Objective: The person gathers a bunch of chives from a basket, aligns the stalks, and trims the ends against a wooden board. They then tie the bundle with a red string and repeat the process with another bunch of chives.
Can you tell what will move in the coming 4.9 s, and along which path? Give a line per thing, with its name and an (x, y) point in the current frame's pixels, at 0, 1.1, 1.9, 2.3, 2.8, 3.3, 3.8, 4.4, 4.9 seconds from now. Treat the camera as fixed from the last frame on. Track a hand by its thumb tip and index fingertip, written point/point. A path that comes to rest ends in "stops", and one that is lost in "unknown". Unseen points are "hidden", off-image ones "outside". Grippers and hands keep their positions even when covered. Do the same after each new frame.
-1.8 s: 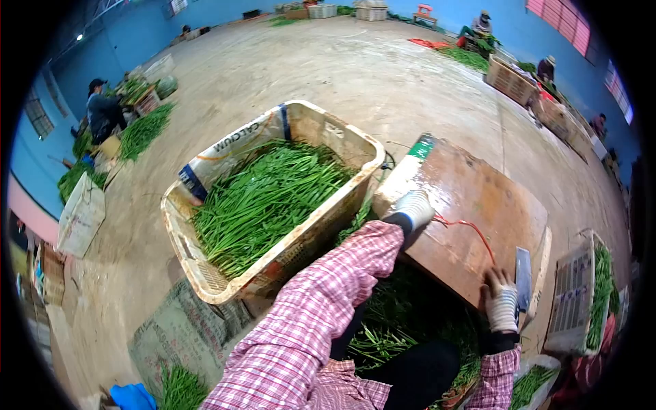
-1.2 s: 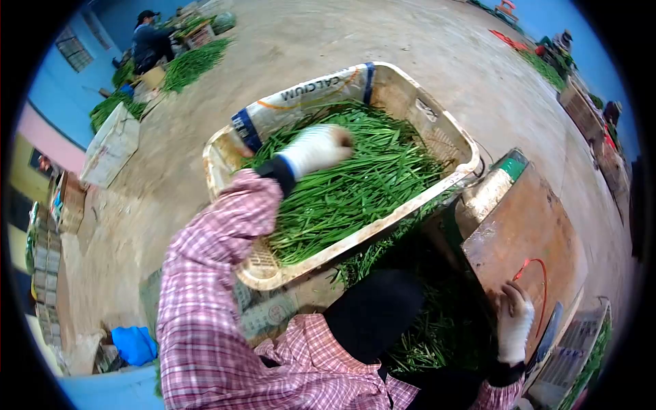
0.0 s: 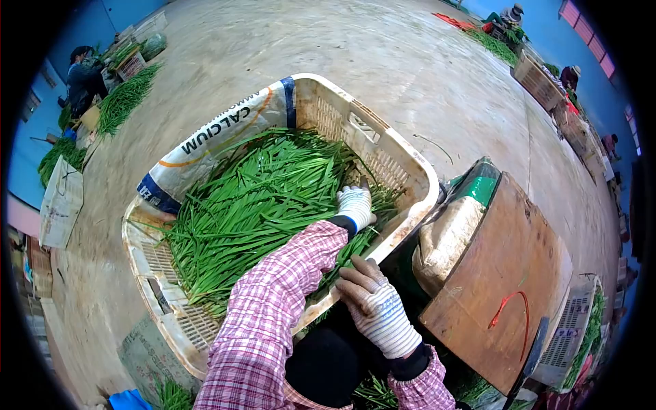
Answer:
bunch of green chives: (343, 220) (357, 231) (322, 228) (308, 251) (287, 276) (256, 259) (393, 248) (385, 402) (522, 396)
left hand: (375, 221)/(359, 177) (389, 209)/(375, 186) (344, 184)/(343, 163) (347, 236)/(343, 149) (321, 266)/(302, 170) (316, 293)/(323, 260) (291, 300)/(299, 280) (391, 406)/(418, 395) outside
right hand: (344, 298)/(342, 282) (343, 295)/(339, 279) (342, 295)/(338, 283) (327, 249)/(369, 175) (294, 229)/(307, 202) (337, 189)/(342, 175) (531, 179)/(530, 165) outside outside/(515, 388)

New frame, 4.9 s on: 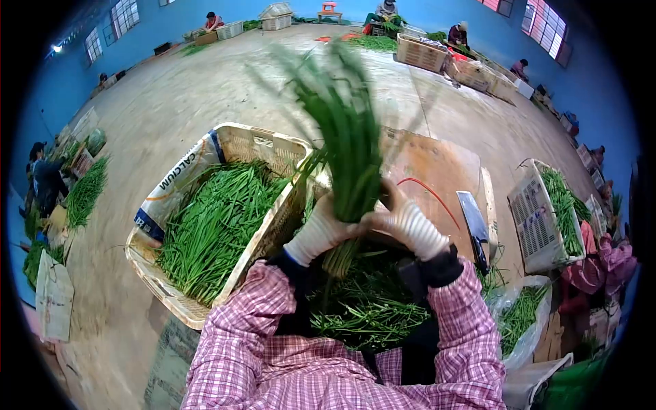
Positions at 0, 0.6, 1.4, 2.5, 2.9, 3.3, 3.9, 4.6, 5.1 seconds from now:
bunch of green chives: (351, 164) (417, 104) (387, 137) (368, 255) (328, 231) (321, 239) (324, 227) (318, 221) (314, 241)
single chive leaf: hidden hidden hidden (432, 212) (511, 212) (517, 230) (392, 250) hidden hidden
left hand: (372, 222)/(366, 193) (404, 184)/(385, 112) (371, 163)/(391, 165) (362, 328)/(384, 291) (346, 279)/(352, 247) (324, 254)/(340, 240) (345, 238)/(349, 229) (354, 230)/(357, 225) (331, 247)/(326, 219)
right hand: (361, 220)/(369, 180) (379, 158)/(383, 133) (360, 186)/(369, 165) (448, 200)/(448, 195) (566, 210)/(563, 207) (535, 260)/(536, 254) (372, 269)/(383, 247) (378, 282)/(387, 265) (393, 280)/(397, 266)

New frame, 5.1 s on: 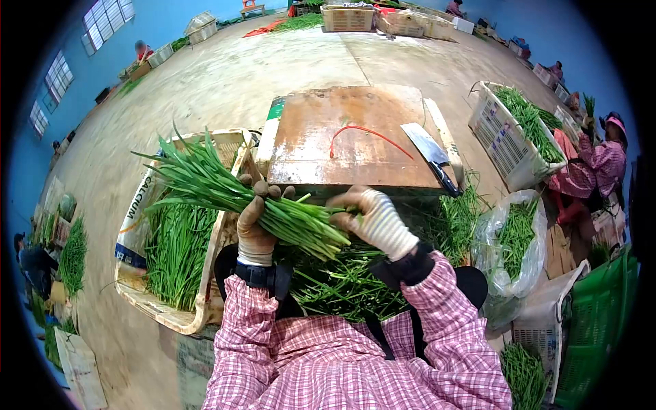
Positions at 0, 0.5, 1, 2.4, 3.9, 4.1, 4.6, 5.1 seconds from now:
bunch of green chives: (241, 201) (236, 209) (235, 209) (247, 182) (255, 184) (256, 188) (252, 182) (262, 187)
left hand: (258, 202)/(248, 178) (252, 226)/(241, 193) (262, 237)/(250, 199) (273, 168)/(278, 165) (273, 164)/(279, 163) (280, 169)/(280, 167) (277, 164)/(278, 162) (287, 169)/(288, 168)
right hand: (335, 218)/(336, 203) (325, 240)/(324, 231) (312, 228)/(313, 224) (326, 222)/(321, 211) (352, 214)/(350, 208) (352, 217)/(354, 217) (338, 222)/(322, 210) (365, 223)/(360, 215)

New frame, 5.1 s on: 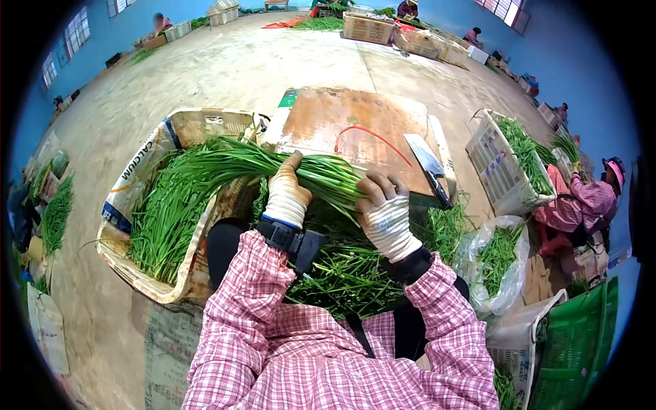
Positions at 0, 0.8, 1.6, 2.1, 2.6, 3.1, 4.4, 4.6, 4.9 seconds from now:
bunch of green chives: (269, 164) (257, 162) (258, 175) (248, 177) (251, 171) (261, 149) (289, 163) (283, 161) (289, 161)
left hand: (297, 151)/(296, 151) (275, 147)/(283, 146) (233, 166)/(233, 145) (237, 189)/(233, 153) (251, 158)/(265, 152) (304, 165)/(303, 165) (316, 181)/(325, 174) (305, 182)/(313, 178) (318, 186)/(317, 180)
right hand: (364, 210)/(361, 201) (399, 227)/(397, 216) (350, 230)/(346, 227) (354, 216)/(357, 212) (382, 218)/(390, 206) (308, 229)/(321, 193) (328, 196)/(333, 191) (349, 196)/(346, 193) (328, 180)/(327, 176)

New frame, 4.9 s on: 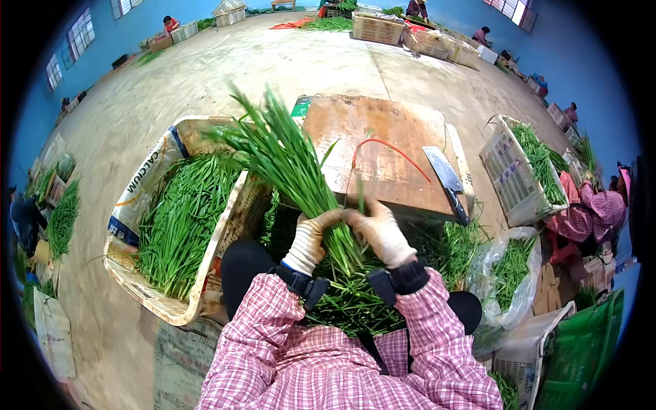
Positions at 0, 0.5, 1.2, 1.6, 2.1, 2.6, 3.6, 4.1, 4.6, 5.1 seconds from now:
bunch of green chives: (305, 184) (275, 181) (275, 184) (283, 178) (290, 179) (298, 183) (295, 188) (307, 198) (275, 186) (268, 189)
left hand: (337, 213)/(336, 205) (314, 197)/(312, 196) (310, 203)/(315, 196) (311, 212)/(325, 198) (322, 221)/(330, 202) (330, 230)/(336, 211) (317, 234)/(333, 214) (326, 239)/(341, 216) (308, 203)/(308, 202) (301, 201)/(304, 199)
right hand: (350, 210)/(347, 203) (405, 246)/(413, 223) (404, 245)/(404, 239) (341, 180)/(333, 175) (311, 198)/(316, 194) (325, 206)/(319, 195) (382, 179)/(378, 181) (365, 180)/(362, 179) (389, 269)/(391, 267) (375, 243)/(376, 238)

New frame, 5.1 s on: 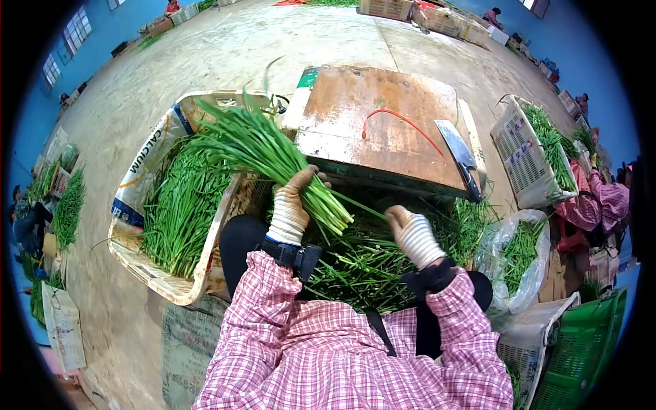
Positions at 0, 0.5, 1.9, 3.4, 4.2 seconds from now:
bunch of green chives: (275, 159) (278, 158) (293, 161) (284, 165) (281, 161)
left hand: (310, 170)/(313, 168) (317, 170)/(315, 170) (333, 177)/(329, 174) (320, 168)/(321, 165) (322, 169)/(320, 165)
right hand: (387, 216)/(388, 210) (376, 217)/(379, 212) (362, 227)/(364, 225) (386, 219)/(383, 219) (372, 219)/(377, 224)

